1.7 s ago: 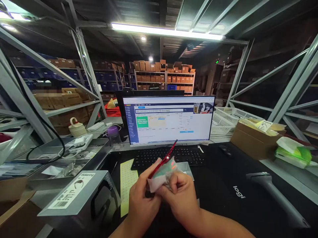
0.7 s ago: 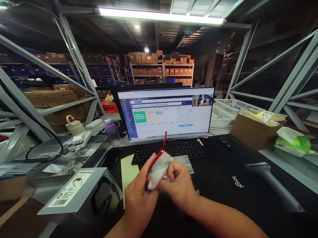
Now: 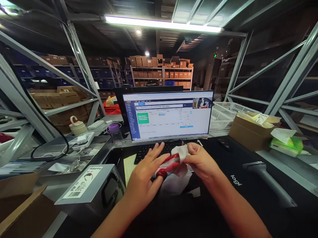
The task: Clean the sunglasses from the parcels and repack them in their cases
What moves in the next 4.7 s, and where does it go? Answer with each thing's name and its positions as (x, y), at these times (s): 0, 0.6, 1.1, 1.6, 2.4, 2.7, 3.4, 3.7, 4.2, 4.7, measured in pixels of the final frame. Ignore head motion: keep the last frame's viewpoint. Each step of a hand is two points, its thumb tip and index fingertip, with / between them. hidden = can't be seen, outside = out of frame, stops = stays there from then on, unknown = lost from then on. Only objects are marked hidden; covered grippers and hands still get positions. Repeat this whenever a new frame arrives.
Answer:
red sunglasses: (169, 165) (158, 166) (166, 176) (160, 176) (163, 181) (162, 181) (159, 177) (161, 178) (161, 181) (161, 184)
light grey cleaning cloth: (181, 159) (204, 135) (181, 155) (176, 181) (179, 185) (167, 187) (182, 175) (182, 176) (185, 187) (166, 195)
left hand: (158, 173)/(169, 156) (146, 173)/(158, 153) (148, 179)/(167, 161) (150, 173)/(156, 159) (154, 177)/(161, 169) (164, 182)/(165, 176) (146, 174)/(149, 164) (148, 175)/(151, 165) (151, 177)/(156, 169) (156, 182)/(163, 177)
right hand: (180, 158)/(195, 155) (215, 136)/(214, 136) (185, 163)/(181, 162) (170, 186)/(179, 173) (172, 195)/(181, 175) (156, 197)/(172, 181) (196, 198)/(183, 163) (190, 179)/(183, 175) (198, 195)/(186, 188) (173, 186)/(176, 196)

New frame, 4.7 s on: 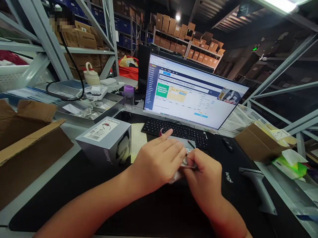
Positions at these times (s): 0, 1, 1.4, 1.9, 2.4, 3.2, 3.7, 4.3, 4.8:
red sunglasses: (183, 157) (181, 157) (184, 165) (180, 154) (181, 159) (181, 158) (182, 156) (188, 130) (187, 134)
light grey cleaning cloth: (181, 168) (180, 172) (198, 183) (180, 166) (187, 165) (191, 170) (182, 167) (189, 149) (183, 151)
left hand: (180, 154)/(185, 152) (176, 151)/(183, 148) (172, 155)/(183, 150) (179, 154)/(188, 153) (183, 160)/(189, 160) (171, 148)/(183, 142) (176, 148)/(185, 146) (167, 147)/(178, 130) (171, 148)/(181, 138)
right hand: (188, 163)/(193, 172) (190, 169)/(203, 171) (197, 177)/(215, 173) (193, 167)/(201, 169) (199, 169)/(206, 171) (194, 168)/(205, 166) (193, 161)/(195, 164) (193, 141)/(204, 142) (183, 155)/(195, 157)

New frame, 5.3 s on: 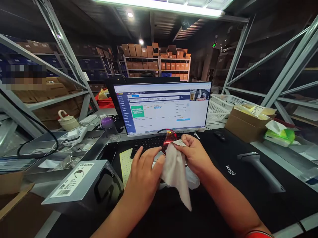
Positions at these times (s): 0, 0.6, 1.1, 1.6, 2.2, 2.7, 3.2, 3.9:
red sunglasses: (169, 145) (163, 149) (166, 165) (164, 158) (160, 149) (171, 160) (168, 153) (166, 168)
light grey cleaning cloth: (176, 169) (158, 182) (183, 161) (167, 179) (156, 174) (177, 163) (164, 174) hidden
left hand: (154, 168)/(165, 158) (153, 168)/(159, 156) (160, 171)/(167, 165) unknown
right hand: (173, 145)/(188, 146) (157, 175)/(174, 175) (174, 146)/(189, 147) (164, 165)/(185, 162) (155, 177)/(168, 184) (179, 144)/(192, 143) (169, 168)/(185, 164) unknown

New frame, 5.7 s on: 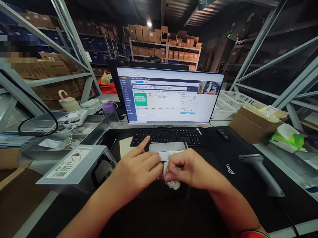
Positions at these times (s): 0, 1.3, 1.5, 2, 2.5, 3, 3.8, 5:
red sunglasses: (162, 175) (166, 179) (170, 178) (168, 175) (160, 174) (163, 183) (161, 184) (154, 164)
light grey cleaning cloth: (171, 177) (179, 175) (190, 172) (198, 136) (175, 172) (176, 183) (171, 188) (168, 174)
left hand: (158, 166)/(159, 169) (159, 170)/(162, 174) (157, 171)/(161, 178) (154, 171)/(157, 173) (156, 168)/(155, 173) (160, 171)/(158, 179) (161, 171)/(159, 179) (157, 161)/(159, 169)
right hand: (166, 178)/(179, 179) (177, 187)/(192, 173) (194, 178)/(204, 166) (207, 125)/(213, 132) (171, 169)/(166, 156) (170, 185)/(172, 170) (167, 186)/(183, 179) (161, 175)/(174, 167)

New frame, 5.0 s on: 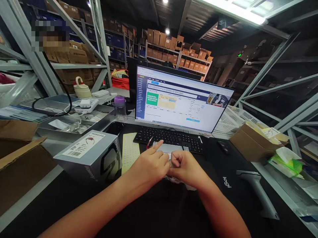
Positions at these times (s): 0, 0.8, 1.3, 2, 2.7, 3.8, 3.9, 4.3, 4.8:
red sunglasses: (160, 161) (175, 168) (176, 169) (176, 171) (165, 174) (168, 183) (164, 182) (167, 180) (170, 179)
light grey cleaning cloth: (172, 173) (209, 141) (211, 141) (194, 149) (166, 169) (185, 184) (176, 186) (185, 180) (193, 143)
left hand: (164, 159)/(164, 167) (161, 161)/(164, 165) (162, 164)/(165, 168) (166, 166)/(168, 167) (160, 164)/(158, 171) (161, 172)/(160, 178) (164, 171)/(162, 179) (158, 166)/(163, 172) (154, 169)/(156, 168)
right hand: (165, 173)/(179, 168) (215, 132)/(219, 134) (216, 136)/(221, 134) (194, 146)/(197, 152) (161, 169)/(177, 169) (181, 193)/(199, 185) (170, 191)/(188, 186) (183, 187)/(204, 176) (199, 141)/(208, 148)

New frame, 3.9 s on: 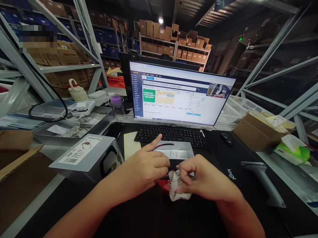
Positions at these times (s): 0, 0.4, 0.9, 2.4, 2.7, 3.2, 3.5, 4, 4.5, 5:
red sunglasses: (166, 182) (168, 181) (170, 180) (166, 172) (166, 171) (175, 129) (173, 135) (178, 135) (175, 133) (178, 132)
light grey cleaning cloth: (178, 186) (187, 179) (193, 139) (187, 158) (183, 172) (184, 147) (176, 152) (184, 148) (175, 151) (177, 151)
left hand: (165, 171)/(163, 179) (158, 167)/(163, 173) (153, 170)/(155, 170) (155, 169)/(159, 169) (155, 161)/(169, 155) (172, 160)/(177, 157) (169, 158)/(171, 166) (174, 160)/(171, 169) (171, 158)/(173, 165) (170, 157)/(171, 165)
right hand: (172, 191)/(191, 184) (185, 188)/(206, 174) (199, 138)/(210, 143) (190, 159)/(202, 157) (181, 183)/(197, 171) (180, 153)/(195, 153) (172, 160)/(188, 158) (186, 146)/(188, 147) (173, 157)/(187, 159) (175, 154)/(184, 158)

